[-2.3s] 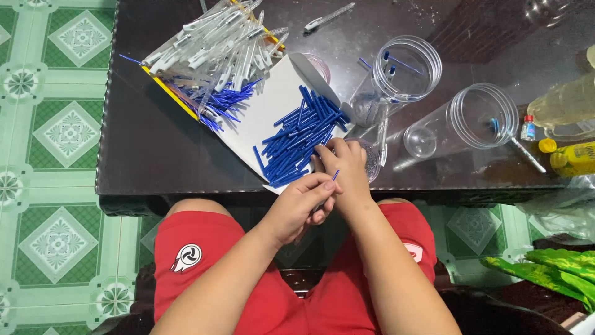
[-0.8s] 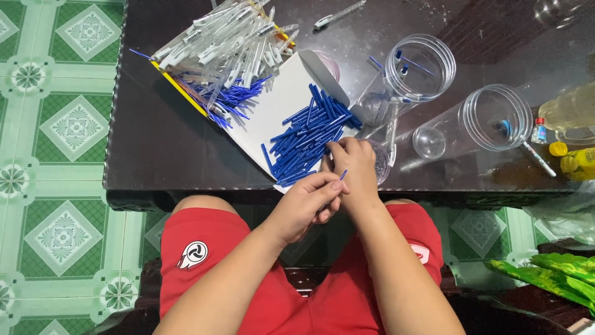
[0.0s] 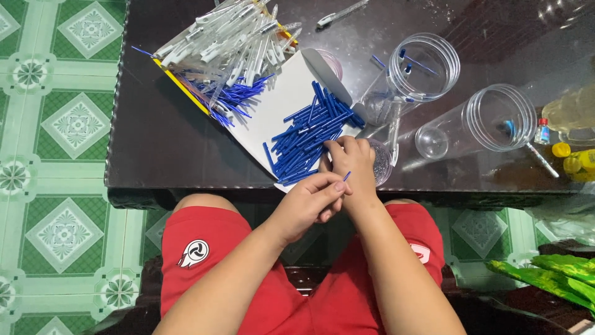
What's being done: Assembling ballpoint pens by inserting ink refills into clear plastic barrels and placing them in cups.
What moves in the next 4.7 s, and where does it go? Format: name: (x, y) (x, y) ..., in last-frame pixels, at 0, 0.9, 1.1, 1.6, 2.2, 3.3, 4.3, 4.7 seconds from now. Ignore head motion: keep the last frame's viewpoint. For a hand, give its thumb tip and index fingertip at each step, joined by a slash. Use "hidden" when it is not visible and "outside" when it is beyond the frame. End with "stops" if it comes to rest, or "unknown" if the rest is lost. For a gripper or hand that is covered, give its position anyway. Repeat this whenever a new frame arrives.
clear pen barrel with blue refill: (341, 184) hidden hidden hidden hidden (264, 221) (288, 209) (290, 208)
left hand: (341, 183)/(350, 186) (265, 159)/(272, 166) (261, 167)/(270, 175) (278, 175)/(285, 181) (282, 170)/(291, 177) (288, 164)/(297, 171) (291, 161)/(301, 164) (294, 160)/(304, 163)
right hand: (324, 158)/(326, 144) (313, 169)/(309, 152) (309, 180)/(302, 165) (306, 182)/(302, 177) (314, 176)/(306, 171) (314, 173)/(309, 161) (320, 163)/(314, 157) (320, 165)/(311, 145)

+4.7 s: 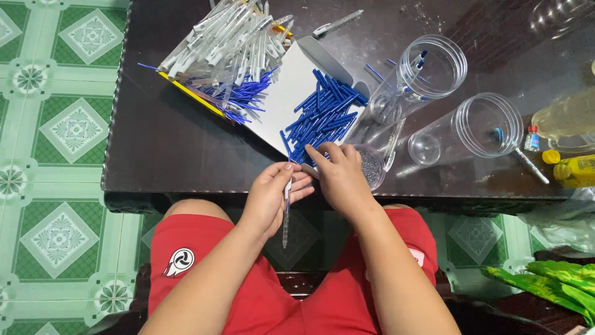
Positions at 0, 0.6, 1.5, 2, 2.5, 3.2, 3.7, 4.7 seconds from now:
clear pen barrel with blue refill: (286, 210) (286, 207) (287, 204) (305, 178) stops
dark blue pen tube: hidden hidden hidden (343, 144) (337, 160) (346, 159) (345, 158) (331, 162)
left hand: (290, 163)/(301, 166) (290, 161)/(300, 162) (293, 159)/(303, 161) (309, 173)/(316, 176) (313, 178)/(320, 185) (313, 177)/(321, 181) (312, 178)/(321, 181) (313, 180)/(320, 186)
right hand: (316, 168)/(307, 149) (320, 162)/(313, 154) (321, 159)/(315, 149) (340, 159)/(352, 124) (337, 165)/(345, 138) (349, 161)/(355, 136) (339, 160)/(329, 155) (328, 168)/(337, 139)

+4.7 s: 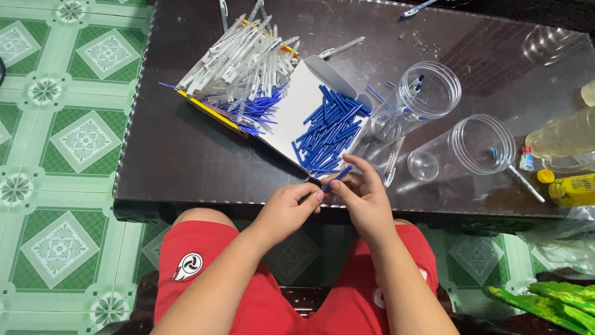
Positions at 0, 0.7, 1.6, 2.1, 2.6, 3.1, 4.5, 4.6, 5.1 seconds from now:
clear pen barrel with blue refill: (316, 193) (315, 205) (332, 192) (446, 136) (424, 107) (418, 116) (410, 112) stops
dark blue pen tube: (337, 178) (322, 192) (338, 189) (460, 138) (433, 104) hidden (421, 107) stops
clear pen barrel with white clip: hidden hidden hidden hidden hidden hidden (268, 61) (269, 60) (297, 75)
left hand: (320, 195)/(326, 201) (315, 213)/(321, 182) (325, 203)/(328, 193) (317, 190)/(324, 191) (317, 182)/(326, 186) (329, 187)/(334, 173) (326, 201)/(313, 212) (327, 197)/(313, 208) (329, 185)/(333, 197)
right hand: (335, 183)/(343, 156) (328, 201)/(321, 184) (368, 180)/(363, 177) (507, 125)/(509, 133) (443, 87)/(452, 93) (436, 94)/(442, 101) (268, 83)/(277, 75) (270, 84)/(277, 73) (319, 94)/(318, 84)

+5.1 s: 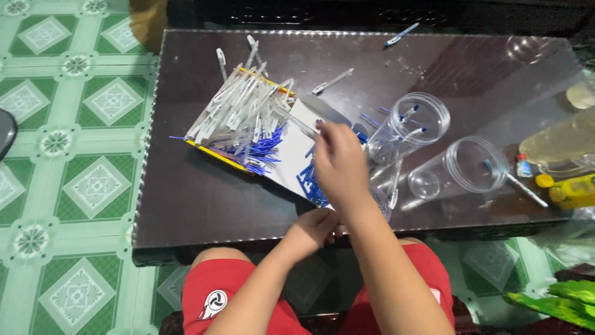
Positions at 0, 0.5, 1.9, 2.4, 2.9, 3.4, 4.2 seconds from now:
clear pen barrel with white clip: (297, 122) (350, 237) (342, 230) (345, 229) (322, 228) (293, 227) (319, 217)
thin blue ink refill: hidden hidden hidden hidden hidden (275, 164) (360, 209)
left hand: (337, 215)/(342, 225) (349, 239)/(355, 234) (344, 235)/(348, 228) (348, 230)/(351, 222) (328, 219)/(335, 218) (292, 203)/(301, 201) (323, 220)/(328, 216)
right hand: (320, 137)/(317, 127) (370, 210)/(369, 203) (367, 215)/(366, 211) (356, 230)/(352, 226) (332, 218)/(328, 214) (280, 165)/(279, 163) (396, 197)/(395, 202)

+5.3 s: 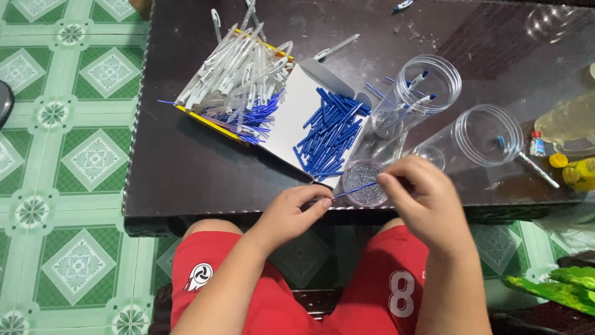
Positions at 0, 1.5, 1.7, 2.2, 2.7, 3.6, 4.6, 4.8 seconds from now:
clear pen barrel with white clip: (324, 200) (315, 184) (315, 185) (317, 185) (317, 186) (324, 185) (320, 189) (318, 193)
thin blue ink refill: (354, 190) (322, 177) (322, 178) (323, 180) hidden hidden hidden hidden
dark blue pen tube: hidden (343, 166) (343, 167) (342, 168) (338, 172) (329, 182) (327, 188) (327, 189)
left hand: (329, 202)/(335, 196) (316, 184)/(324, 183) (316, 184)/(324, 183) (318, 186)/(326, 185) (318, 188)/(326, 186) (317, 187)/(326, 183) (320, 201)/(324, 203) (322, 197)/(325, 194)
right hand: (381, 175)/(380, 177) (339, 168)/(339, 159) (336, 170)/(337, 161) (338, 171)/(338, 164) (336, 175)/(335, 167) (342, 190)/(327, 177) (324, 193)/(314, 179) (343, 188)/(325, 179)

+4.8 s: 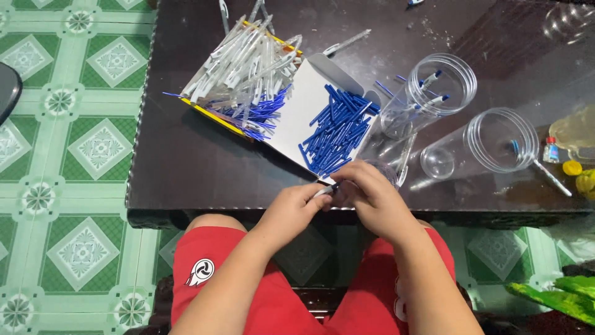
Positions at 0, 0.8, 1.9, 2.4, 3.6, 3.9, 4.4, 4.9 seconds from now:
clear pen barrel with white clip: (324, 192) (327, 191) (451, 90) (423, 91) hidden hidden hidden hidden
clear pen barrel with white clip: hidden hidden hidden hidden (280, 170) (280, 218) (326, 189) (343, 196)
left hand: (328, 196)/(331, 193) (323, 195)/(331, 184) (325, 193)/(333, 193) (316, 180)/(321, 187) (280, 152)/(309, 154) (314, 187)/(334, 182) (325, 193)/(337, 176) (341, 198)/(347, 194)
right hand: (349, 188)/(332, 178) (333, 183)/(329, 183) (482, 59)/(485, 71) (480, 108)/(486, 120) (275, 159)/(271, 155) (316, 202)/(300, 203) (375, 186)/(375, 181) (352, 189)/(354, 180)

